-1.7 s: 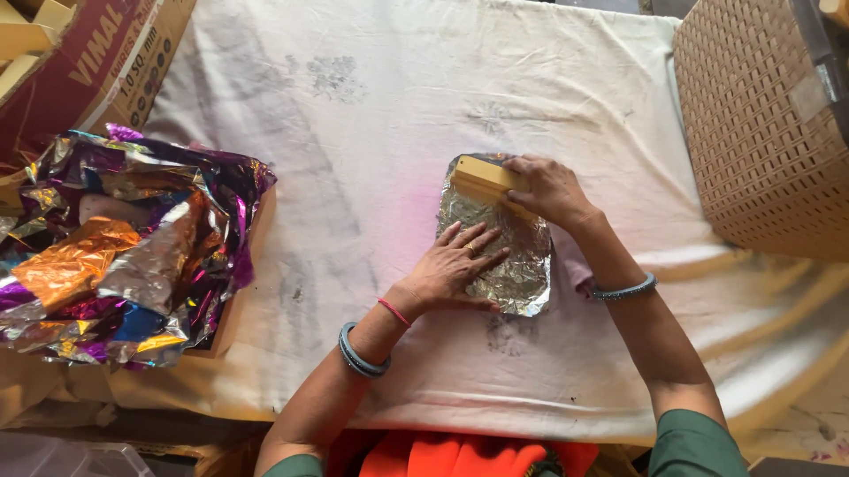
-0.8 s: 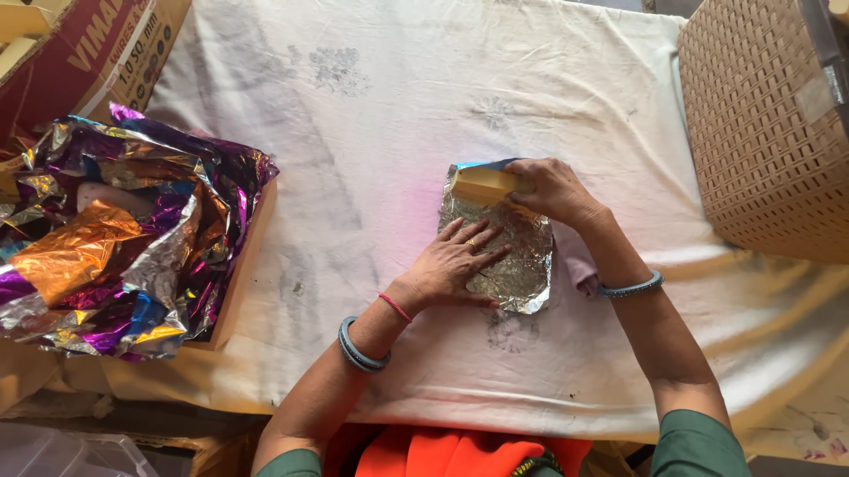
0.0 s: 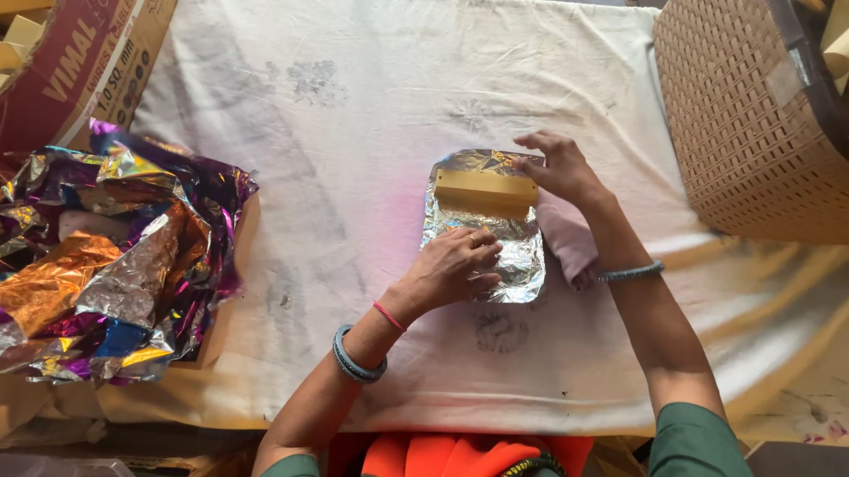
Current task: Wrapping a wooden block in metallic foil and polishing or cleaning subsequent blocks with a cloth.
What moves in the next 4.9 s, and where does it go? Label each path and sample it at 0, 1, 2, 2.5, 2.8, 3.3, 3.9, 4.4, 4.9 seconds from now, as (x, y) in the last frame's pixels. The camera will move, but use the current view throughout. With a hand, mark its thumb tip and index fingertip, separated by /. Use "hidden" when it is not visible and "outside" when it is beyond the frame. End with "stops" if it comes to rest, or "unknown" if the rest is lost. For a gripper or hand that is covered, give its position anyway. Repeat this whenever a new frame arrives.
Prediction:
wooden block: (486, 192) (488, 194) (483, 193) (484, 193) (479, 194) (484, 201) (467, 187) (479, 185) (485, 185)
blue and silver foil sheet: (484, 231) (489, 225) (485, 195) (482, 196) (481, 201) (481, 235) (465, 215) (476, 212) (479, 215)
left hand: (497, 279)/(494, 254) (474, 204)/(479, 158) (474, 204)/(474, 183) (464, 218)/(467, 191) (514, 268)/(502, 212) (465, 299)/(467, 300) (456, 265)/(456, 268) (462, 190)/(471, 151) (447, 182)/(462, 159)
right hand: (512, 163)/(516, 141) (516, 203)/(507, 187) (521, 188)/(513, 177) (520, 193)/(511, 180) (515, 196)/(505, 180) (513, 204)/(507, 183) (499, 193)/(501, 159) (500, 196)/(498, 163) (511, 205)/(518, 159)

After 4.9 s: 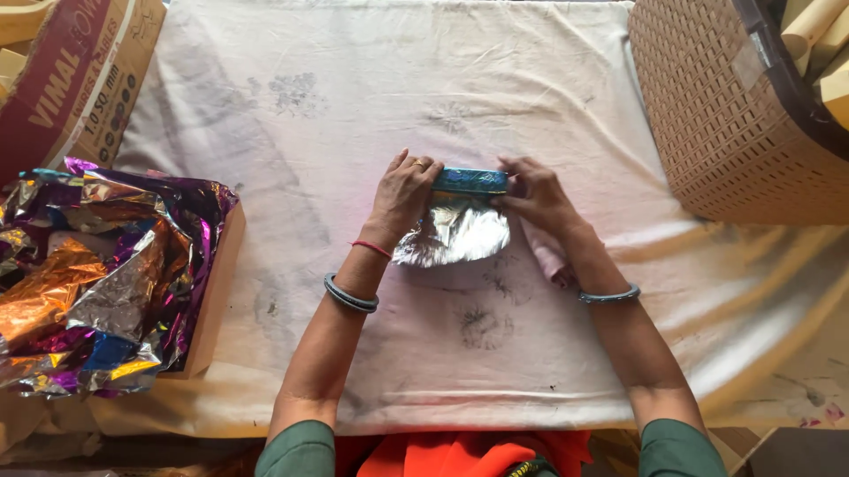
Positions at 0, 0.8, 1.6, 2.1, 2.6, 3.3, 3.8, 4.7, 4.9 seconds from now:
wooden block: (464, 187) (460, 184) (441, 187) (444, 190) (451, 192) (454, 197) (442, 196) (441, 201) (440, 204)
blue and silver foil sheet: (460, 217) (458, 189) (444, 213) (455, 218) (451, 219) (455, 217) (441, 216) (446, 222) (438, 219)
left hand: (427, 187)/(441, 163) (427, 184)/(440, 161) (442, 263)/(445, 259) (445, 211)/(424, 218) (428, 187)/(437, 172) (426, 208)/(437, 189) (441, 261)/(444, 259) (448, 269)/(449, 269) (445, 270)/(448, 266)
right hand: (491, 205)/(495, 159) (465, 191)/(464, 164) (467, 201)/(464, 173) (471, 203)/(466, 175) (469, 206)/(465, 178) (468, 209)/(460, 185) (467, 213)/(459, 182) (462, 200)/(456, 183) (462, 204)/(456, 186)

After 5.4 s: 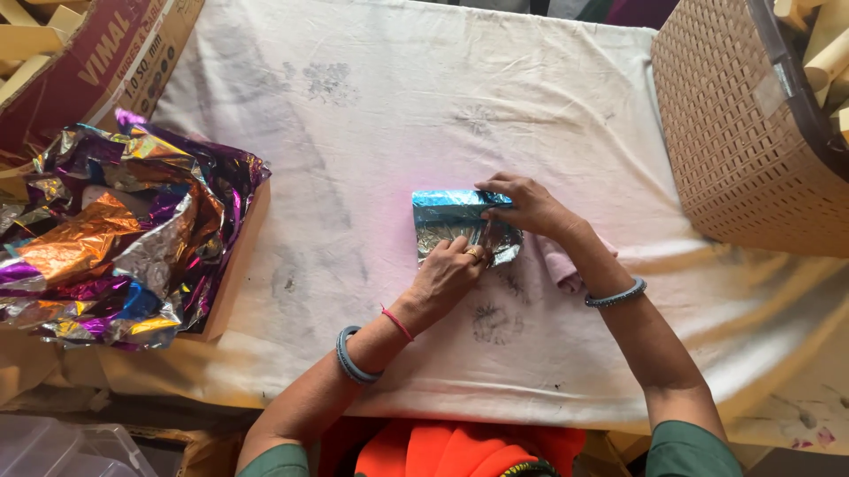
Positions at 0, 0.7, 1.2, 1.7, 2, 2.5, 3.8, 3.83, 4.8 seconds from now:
wooden block: (462, 205) (467, 205) (470, 208) (465, 213) (467, 214) (467, 221) (466, 238) stops
left hand: (472, 266)/(477, 259) (458, 216)/(457, 188) (452, 216)/(457, 195) (449, 223)/(445, 189) (448, 226)/(447, 203) (444, 245)/(444, 209) (451, 259)/(444, 195) (457, 257)/(452, 197) (439, 251)/(429, 219)
right hand: (484, 218)/(475, 186) (473, 217)/(471, 186) (483, 213)/(477, 179) (483, 227)/(480, 198) (483, 227)/(483, 197) (487, 234)/(482, 203) (489, 256)/(489, 226) (489, 256)/(490, 226) (493, 255)/(497, 229)

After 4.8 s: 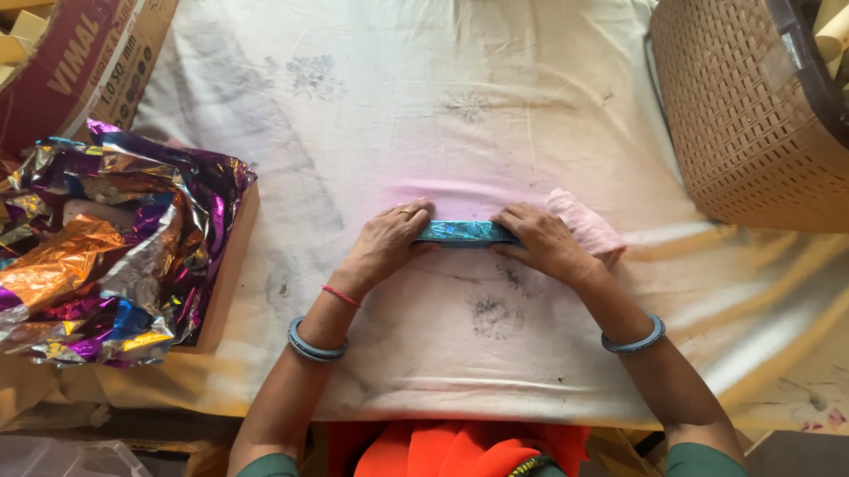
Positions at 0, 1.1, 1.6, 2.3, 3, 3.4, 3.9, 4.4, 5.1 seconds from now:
wooden block: (464, 232) (474, 230) (477, 233) (470, 219) (482, 189) (552, 119) (582, 115) (588, 121) (588, 121)
blue and silver foil sheet: (464, 232) (474, 230) (477, 233) (470, 219) (482, 189) (552, 119) (582, 115) (588, 121) (588, 121)
pink cloth: (585, 227) (585, 227) (585, 227) (585, 227) (585, 227) (585, 227) (585, 227) (640, 268) (737, 274)
left hand: (437, 247)/(426, 214) (465, 244)/(459, 211) (464, 245)/(457, 222) (438, 234)/(430, 204) (434, 205)/(408, 159) (438, 218)/(423, 175) (438, 223)/(431, 190) (438, 227)/(436, 194) (440, 228)/(441, 196)
right hand: (493, 250)/(496, 222) (495, 250)/(498, 220) (492, 251)/(493, 222) (503, 231)/(503, 203) (513, 212)/(509, 176) (566, 155)/(582, 125) (584, 152)/(635, 118) (625, 279)/(616, 257) (751, 229)/(764, 214)

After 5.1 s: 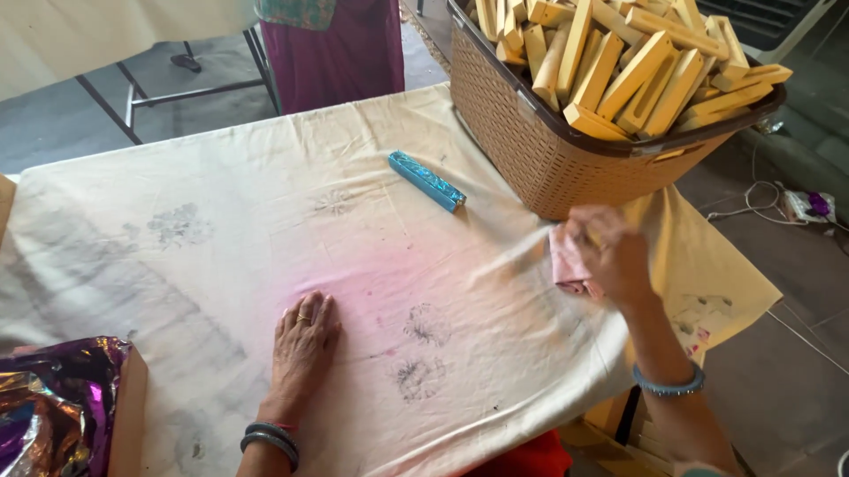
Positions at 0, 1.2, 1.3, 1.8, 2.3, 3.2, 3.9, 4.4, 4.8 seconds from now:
pink cloth: (573, 260) (573, 260) (573, 260) (573, 260) (573, 260) (575, 270) (307, 312) (295, 333) (275, 401)
slotted wooden block: hidden (374, 316) (361, 317) (333, 328) (331, 326) (333, 328) (326, 323) (326, 330) (302, 321)
slotted wooden block: hidden hidden hidden (591, 21) (564, 24) (413, 303) stops
left hand: (338, 326)/(327, 296) (390, 326)/(352, 277) (368, 315)/(352, 282) (315, 308)/(346, 318) (313, 308)/(341, 312) (316, 309)/(342, 319) (307, 307)/(330, 307) (309, 308)/(332, 291) (279, 313)/(291, 288)
right hand: (572, 229)/(574, 215) (358, 279)/(370, 269) (356, 271)/(365, 256) (573, 28)/(602, 26) (597, 23)/(590, 15) (569, 296)/(581, 260) (359, 300)/(343, 281) (332, 340)/(322, 330) (328, 397)/(309, 388)

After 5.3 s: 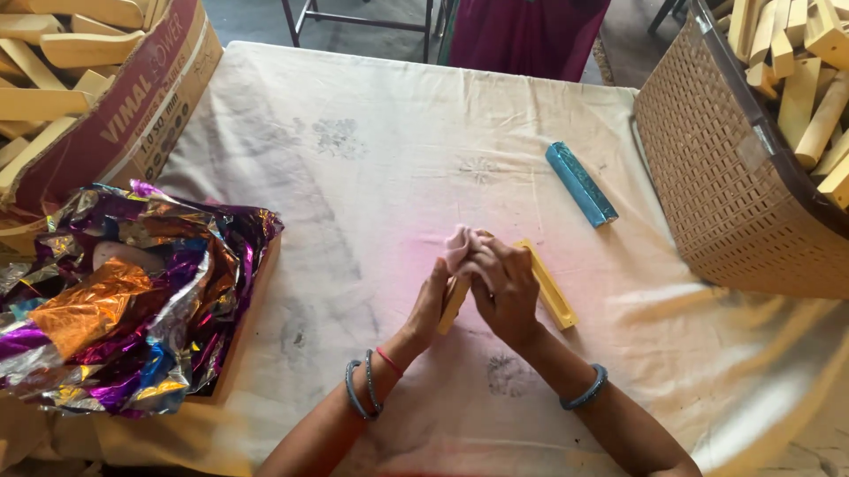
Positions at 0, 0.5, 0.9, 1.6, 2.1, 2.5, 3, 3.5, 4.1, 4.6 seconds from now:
pink cloth: (463, 249) (488, 223) (467, 246) (446, 292) (479, 233) (431, 294) (439, 273) (444, 267) (510, 233) (435, 286)
slotted wooden block: (456, 289) (465, 285) (446, 276) (437, 259) (468, 295) (427, 258) (445, 262) (439, 263) (481, 294) (424, 289)
left hand: (434, 258)/(470, 250) (467, 270)/(477, 258) (440, 254)/(458, 259) (427, 248)/(444, 257) (458, 267)/(479, 279) (389, 241)/(432, 248) (444, 253)/(463, 249) (407, 249)/(458, 250) (494, 291)/(493, 271) (418, 249)/(427, 231)
right hand: (462, 271)/(463, 265) (491, 239)/(490, 235) (464, 270)/(457, 248) (445, 317)/(435, 308) (481, 251)/(487, 237) (437, 316)/(421, 299) (440, 295)/(434, 268) (444, 294)/(431, 269) (510, 239)/(507, 231) (432, 318)/(437, 274)

